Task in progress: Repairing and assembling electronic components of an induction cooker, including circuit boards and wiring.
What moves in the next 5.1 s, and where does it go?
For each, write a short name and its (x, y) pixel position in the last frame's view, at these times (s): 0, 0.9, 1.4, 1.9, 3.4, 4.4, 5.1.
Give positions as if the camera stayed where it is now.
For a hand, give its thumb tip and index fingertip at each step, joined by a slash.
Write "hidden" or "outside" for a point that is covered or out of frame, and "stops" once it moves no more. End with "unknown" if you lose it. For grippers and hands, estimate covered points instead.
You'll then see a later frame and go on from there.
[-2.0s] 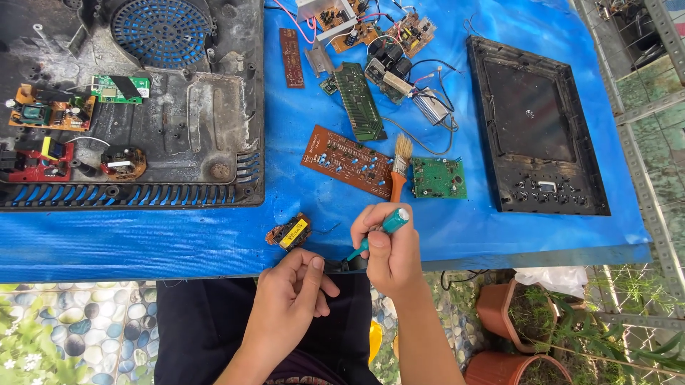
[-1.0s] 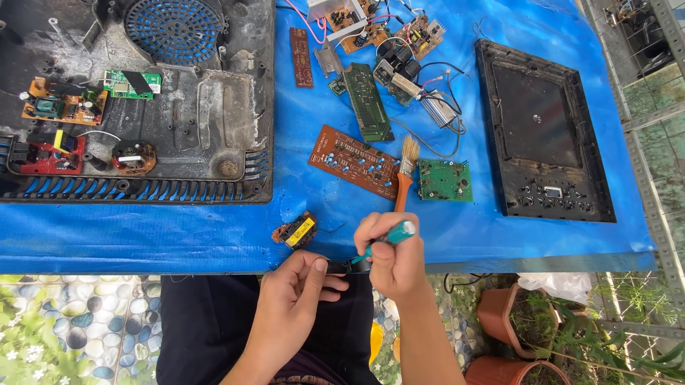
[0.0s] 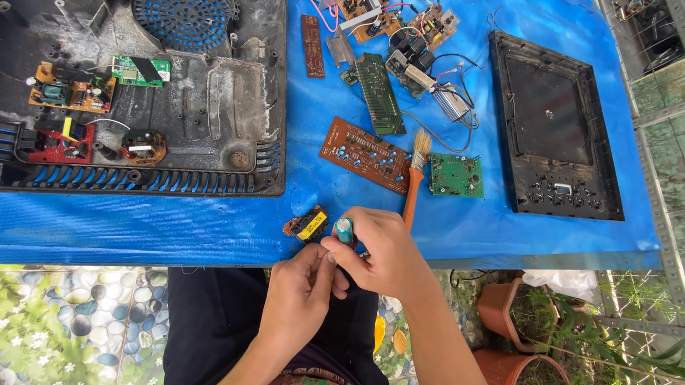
teal screwdriver: (344, 232) (382, 220) (397, 195) (402, 205) (407, 216) (389, 213) (391, 204)
short strip of black tape: hidden (351, 253) (362, 238) (358, 241) (352, 248) (362, 248) (352, 252)
left hand: (334, 256)/(341, 270) (339, 255)/(349, 262) (361, 243)/(368, 250) (350, 245)/(355, 248) (341, 250)/(346, 264) (353, 245)/(362, 264) (334, 254)/(345, 273)
right hand: (323, 243)/(352, 248) (370, 220)/(367, 230) (388, 191)/(381, 188) (395, 196)/(392, 194) (394, 205)/(395, 212) (369, 208)/(374, 210) (371, 201)/(373, 202)

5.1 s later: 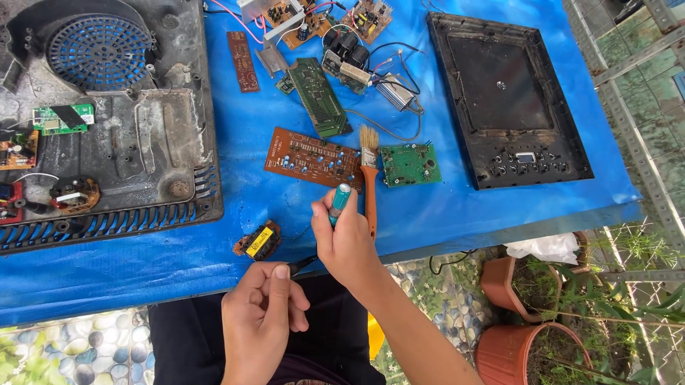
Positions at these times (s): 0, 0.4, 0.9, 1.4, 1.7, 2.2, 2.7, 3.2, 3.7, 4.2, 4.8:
teal screwdriver: (337, 207) (336, 203) (348, 222) (359, 216) (384, 217) (361, 63) (361, 116) (292, 142) stops
black electrical tape roll: (333, 248) (333, 248) (333, 248) (333, 248) (333, 248) (333, 248) (333, 248) (333, 248) (328, 218) (260, 86) (243, 146)
short strip of black tape: (303, 263) (199, 317) (330, 314) (337, 305) (334, 312) (306, 319) (274, 328) (237, 337) (277, 301) outside (249, 70)
left hand: (283, 269)/(299, 286) (179, 308)/(203, 321) (326, 307)/(313, 246) (336, 296)/(302, 229) (334, 302)/(302, 231) (279, 343)/(290, 303) (218, 320)/(233, 298) (223, 333)/(249, 306) (256, 309)/(280, 254) outside/(259, 40) (235, 74)/(229, 107)
right hand: (316, 209)/(320, 208) (314, 206)/(318, 204) (341, 210)/(332, 218) (350, 216)/(335, 223) (401, 194)/(368, 196) (358, 92)/(358, 87) (367, 134)/(370, 122) (315, 201)/(312, 179) (325, 228)/(326, 178) (262, 74)/(260, 37) (252, 110)/(244, 102)

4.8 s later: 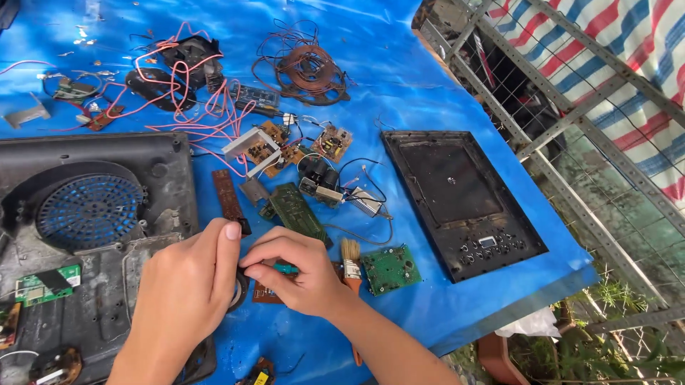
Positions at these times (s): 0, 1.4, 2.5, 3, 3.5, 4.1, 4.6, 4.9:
short strip of black tape: (244, 227) (246, 235) (262, 257) (262, 261) (264, 245) (266, 241) (254, 235) (248, 231)
left hand: (232, 235)/(226, 260) (224, 230)/(238, 268) (251, 266)/(250, 261) (252, 276)/(255, 257) (256, 256)/(251, 254) (262, 251)/(247, 262) (272, 258)/(253, 271) (270, 250)/(252, 265)
right hand: (251, 269)/(243, 261) (251, 281)/(243, 271) (263, 301)/(262, 293) (260, 306)/(264, 299) (256, 293)/(260, 289) (267, 274)/(269, 293) (270, 278)/(269, 294) (268, 284)/(281, 302)

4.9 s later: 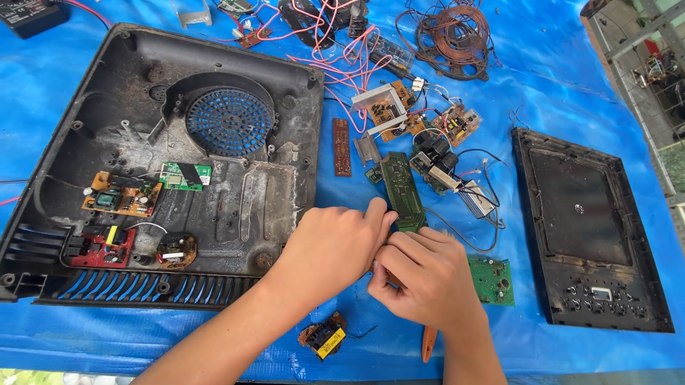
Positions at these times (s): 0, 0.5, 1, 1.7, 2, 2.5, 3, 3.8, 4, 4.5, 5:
short strip of black tape: (379, 192) (371, 181) hidden hidden hidden (373, 199) (374, 197) (382, 193) (383, 192) (387, 192) (375, 208)
left hand: (391, 218)/(367, 227) (370, 196)/(353, 206) (370, 195)/(353, 210) (374, 203)/(352, 215) (375, 203)/(352, 216) (372, 202)/(351, 215) (372, 203)/(351, 217) (376, 200)/(364, 210) (376, 199)/(363, 212) (376, 194)/(365, 215) (357, 219)/(377, 201)
right hand: (385, 253)/(394, 276) (386, 243)/(384, 238) (374, 241)/(374, 239) (376, 241)/(367, 249) (375, 240)/(364, 247) (377, 242)/(368, 254) (375, 243)/(370, 255) (377, 246)/(373, 239) (381, 243)/(378, 239) (383, 256)/(381, 249) (348, 289)/(362, 260)

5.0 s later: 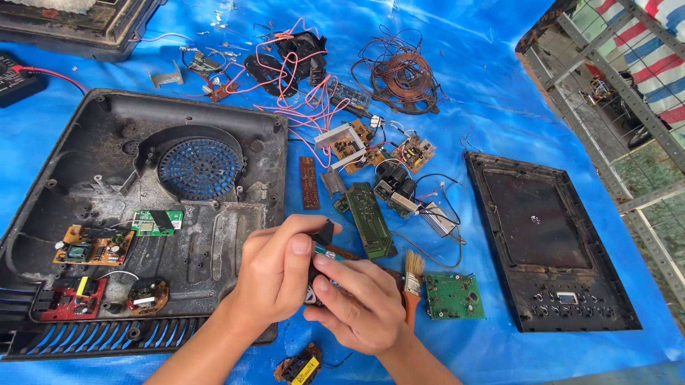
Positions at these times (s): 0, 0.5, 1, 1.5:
black electrical tape roll: (314, 284) (315, 296) stops
short strip of black tape: (323, 232) (318, 255) stops
left hand: (304, 242)/(328, 227) (296, 260)/(333, 244) (295, 266)/(335, 248) (291, 262)/(331, 242)
right hand: (310, 311)/(317, 281) (301, 333)/(327, 312) (306, 339)/(321, 296) (308, 335)/(347, 307)

